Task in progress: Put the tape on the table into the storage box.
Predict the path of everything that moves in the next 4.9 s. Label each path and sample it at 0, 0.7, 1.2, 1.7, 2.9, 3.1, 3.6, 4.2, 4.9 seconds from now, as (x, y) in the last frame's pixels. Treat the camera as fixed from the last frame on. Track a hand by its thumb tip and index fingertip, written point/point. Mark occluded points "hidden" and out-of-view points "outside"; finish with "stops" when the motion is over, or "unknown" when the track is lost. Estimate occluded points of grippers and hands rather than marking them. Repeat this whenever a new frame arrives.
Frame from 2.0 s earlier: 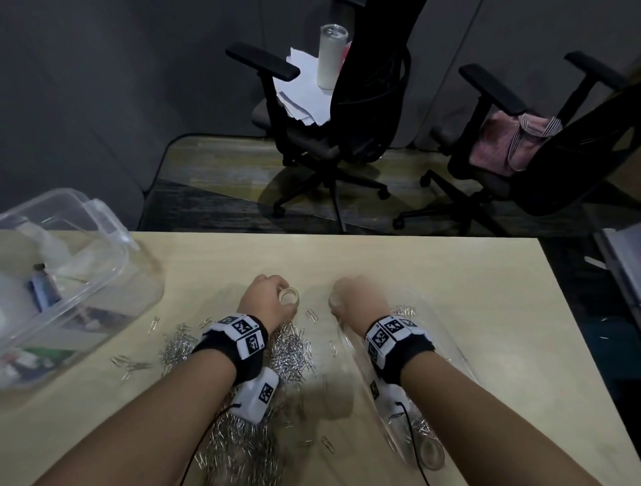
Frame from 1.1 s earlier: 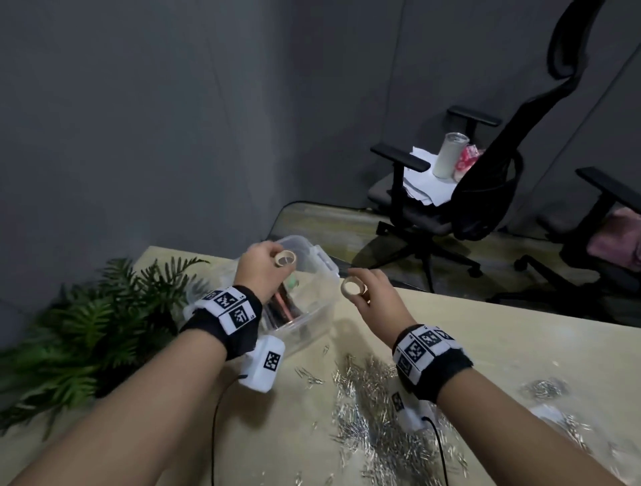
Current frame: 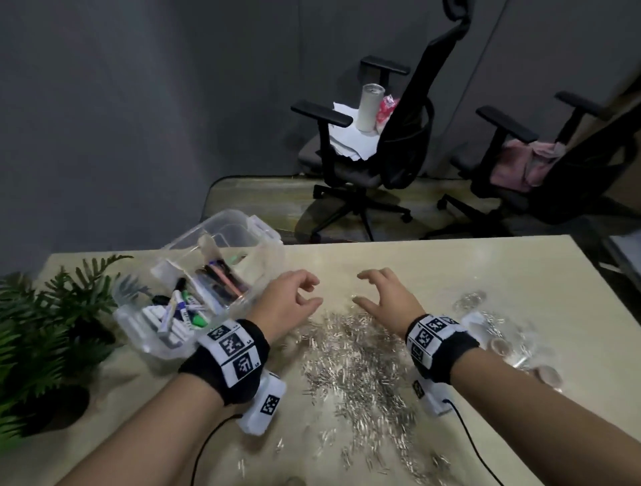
small tape roll: (501, 347) (501, 347) (497, 343) (463, 348) (290, 479) (290, 466) (247, 304) (187, 234) hidden
small tape roll: (548, 376) (548, 376) (548, 376) (547, 405) (373, 395) (372, 390) (310, 292) (232, 227) hidden
small tape roll: (294, 482) hidden hidden hidden hidden hidden (245, 324) (180, 228) hidden
left hand: (321, 295)/(318, 281) (502, 359)/(494, 324) (508, 355)/(501, 331) (478, 353)/(472, 334) outside/(293, 480) (300, 475)/(294, 465) (264, 318)/(257, 295) (206, 240)/(195, 223) (245, 232)/(229, 219)
right hand: (353, 296)/(358, 275) (530, 373)/(537, 351) (535, 379)/(539, 367) (532, 405)/(515, 387) (361, 392)/(357, 374) (356, 389)/(355, 370) (310, 293)/(307, 273) (230, 236)/(229, 217) (297, 247)/(306, 230)

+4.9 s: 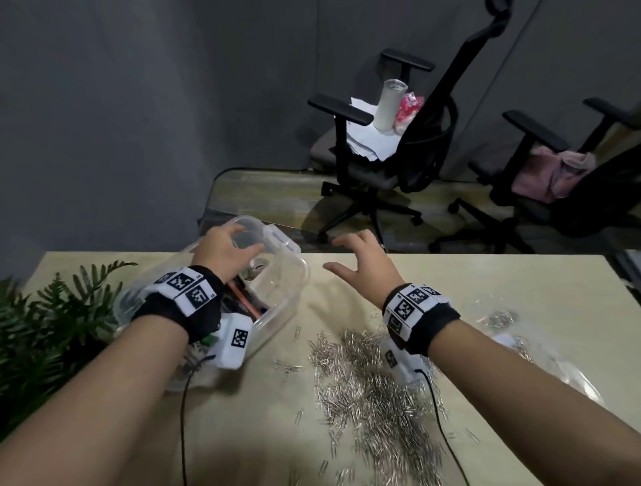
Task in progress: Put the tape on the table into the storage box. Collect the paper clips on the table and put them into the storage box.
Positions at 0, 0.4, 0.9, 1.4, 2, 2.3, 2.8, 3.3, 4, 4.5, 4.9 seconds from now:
bunch of paper clips: hidden hidden hidden (361, 364) (327, 298) (285, 265) hidden hidden hidden hidden hidden
bunch of paper clips: hidden hidden hidden (406, 369) (376, 323) (356, 288) (287, 257) hidden hidden hidden hidden
left hand: (267, 245)/(247, 228) (356, 299)/(342, 265) (375, 399)/(357, 347) (366, 372)/(367, 366) (336, 300)/(334, 294) (293, 263)/(289, 258) (273, 254)/(274, 249) (315, 300)/(308, 292) (354, 378)/(335, 336) (368, 385)/(357, 325) (348, 365)/(357, 355)
right hand: (324, 264)/(333, 244) (376, 371)/(388, 318) (397, 399)/(396, 359) (404, 374)/(407, 374) (380, 326)/(378, 321) (361, 288)/(361, 286) (296, 259)/(294, 254) (318, 277)/(320, 265) (378, 385)/(381, 341) (381, 376)/(370, 316) (387, 359)/(380, 355)

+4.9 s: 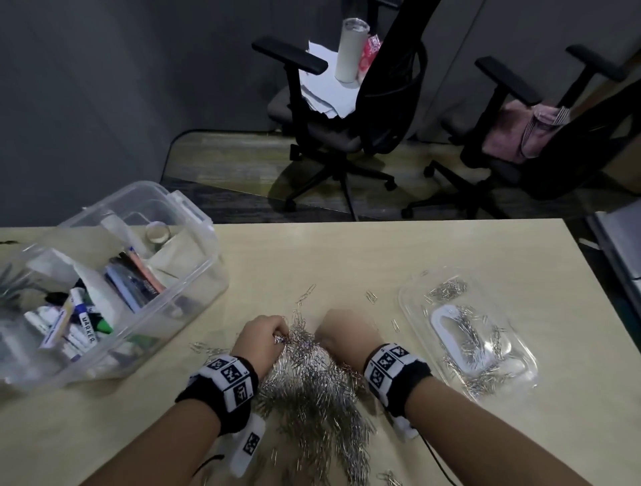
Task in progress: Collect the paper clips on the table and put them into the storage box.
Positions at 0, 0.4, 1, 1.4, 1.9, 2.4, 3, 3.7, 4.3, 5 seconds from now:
bunch of paper clips: (280, 337) (277, 340) (180, 256) hidden hidden hidden hidden hidden hidden hidden
bunch of paper clips: (319, 339) (319, 339) (288, 295) (243, 253) hidden hidden hidden hidden hidden hidden
bunch of paper clips: hidden hidden hidden hidden hidden hidden hidden (274, 350) (248, 333) hidden
bunch of paper clips: hidden hidden hidden hidden hidden hidden hidden (316, 347) (317, 334) (245, 268)
left hand: (279, 345)/(288, 335) (277, 352)/(282, 340) (192, 269)/(191, 254) (183, 246)/(185, 239) (163, 253)/(166, 250) (247, 345)/(229, 319) (279, 375)/(267, 331) (274, 358)/(279, 350) (262, 338)/(264, 331) (191, 250)/(191, 245)
right hand: (319, 338)/(316, 333) (322, 334)/(317, 334) (285, 289)/(283, 286) (236, 249)/(237, 246) (170, 249)/(179, 247) (285, 305)/(291, 277) (294, 372)/(292, 342) (319, 350)/(318, 346) (311, 342)/(311, 331) (246, 274)/(242, 264)

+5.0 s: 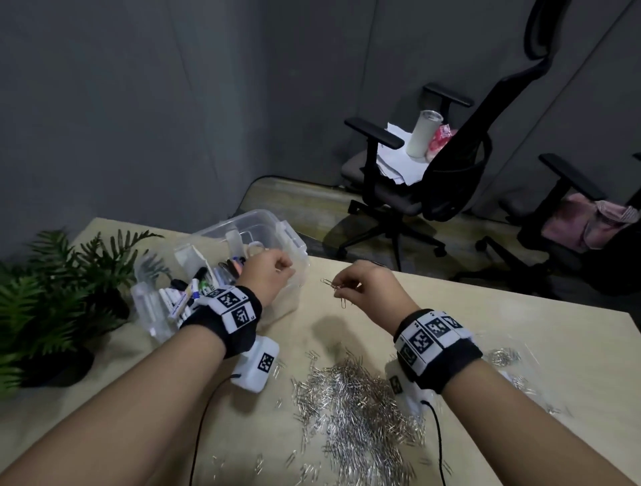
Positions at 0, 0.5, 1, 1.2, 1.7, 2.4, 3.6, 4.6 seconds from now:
bunch of paper clips: (335, 289) (281, 257) hidden hidden hidden hidden hidden hidden
bunch of paper clips: hidden hidden hidden hidden hidden (379, 369) (278, 255) hidden
left hand: (292, 267)/(292, 264) (261, 247)/(272, 245) (340, 321)/(342, 307) (335, 353)/(328, 322) (356, 395)/(353, 347) (343, 368)/(343, 355) (265, 248)/(268, 246) (318, 414)/(313, 381)
right hand: (335, 293)/(334, 285) (283, 260)/(281, 251) (355, 313)/(362, 295) (386, 351)/(404, 322) (369, 407)/(369, 358) (377, 375)/(373, 371) (285, 259)/(281, 251) (345, 410)/(346, 376)

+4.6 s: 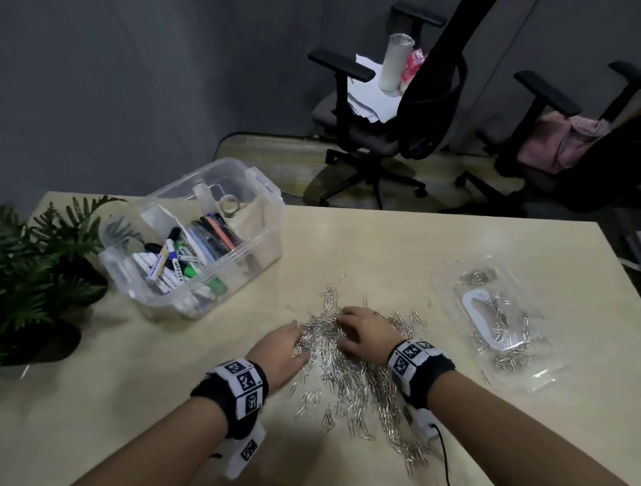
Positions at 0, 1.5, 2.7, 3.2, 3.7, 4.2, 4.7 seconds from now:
bunch of paper clips: hidden hidden hidden hidden hidden (338, 325) (336, 297)
bunch of paper clips: hidden hidden hidden hidden hidden (388, 338) (389, 317)
left hand: (312, 348)/(303, 320) (310, 265)/(307, 254) (272, 222)/(273, 212) (332, 296)/(326, 270) (349, 338)/(346, 302) (340, 330)/(342, 324) (344, 306)/(345, 298)
right hand: (336, 341)/(335, 311) (356, 294)/(359, 294) (291, 213)/(294, 214) (374, 323)/(385, 298) (380, 338)/(388, 310) (385, 340)/(386, 337) (385, 322)/(384, 320)

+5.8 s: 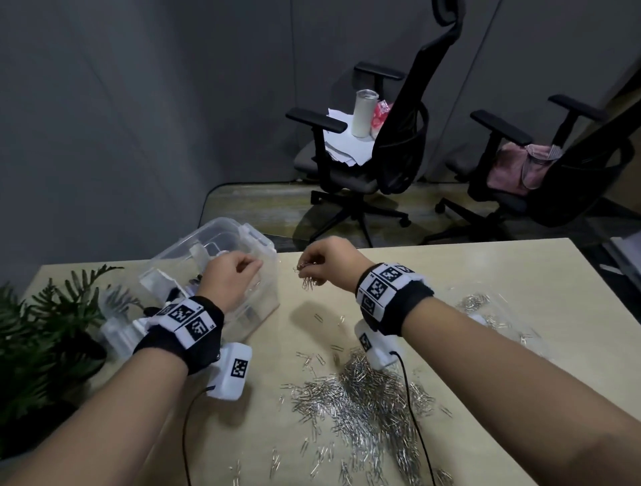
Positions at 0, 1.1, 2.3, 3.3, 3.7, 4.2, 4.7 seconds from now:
bunch of paper clips: hidden hidden (347, 376) (273, 278) (243, 275) hidden hidden
bunch of paper clips: hidden hidden (363, 367) (329, 310) (270, 260) hidden hidden
left hand: (259, 261)/(258, 263) (301, 341)/(283, 325) (352, 380)/(347, 361) (282, 283)/(278, 279) (248, 268)/(253, 268) (255, 280)/(252, 275) (259, 435)/(238, 422)
right hand: (301, 273)/(304, 271) (328, 338)/(335, 307) (360, 376)/(359, 365) (335, 311)/(335, 307) (275, 264)/(277, 261) (253, 270)/(259, 266) (347, 404)/(355, 353)

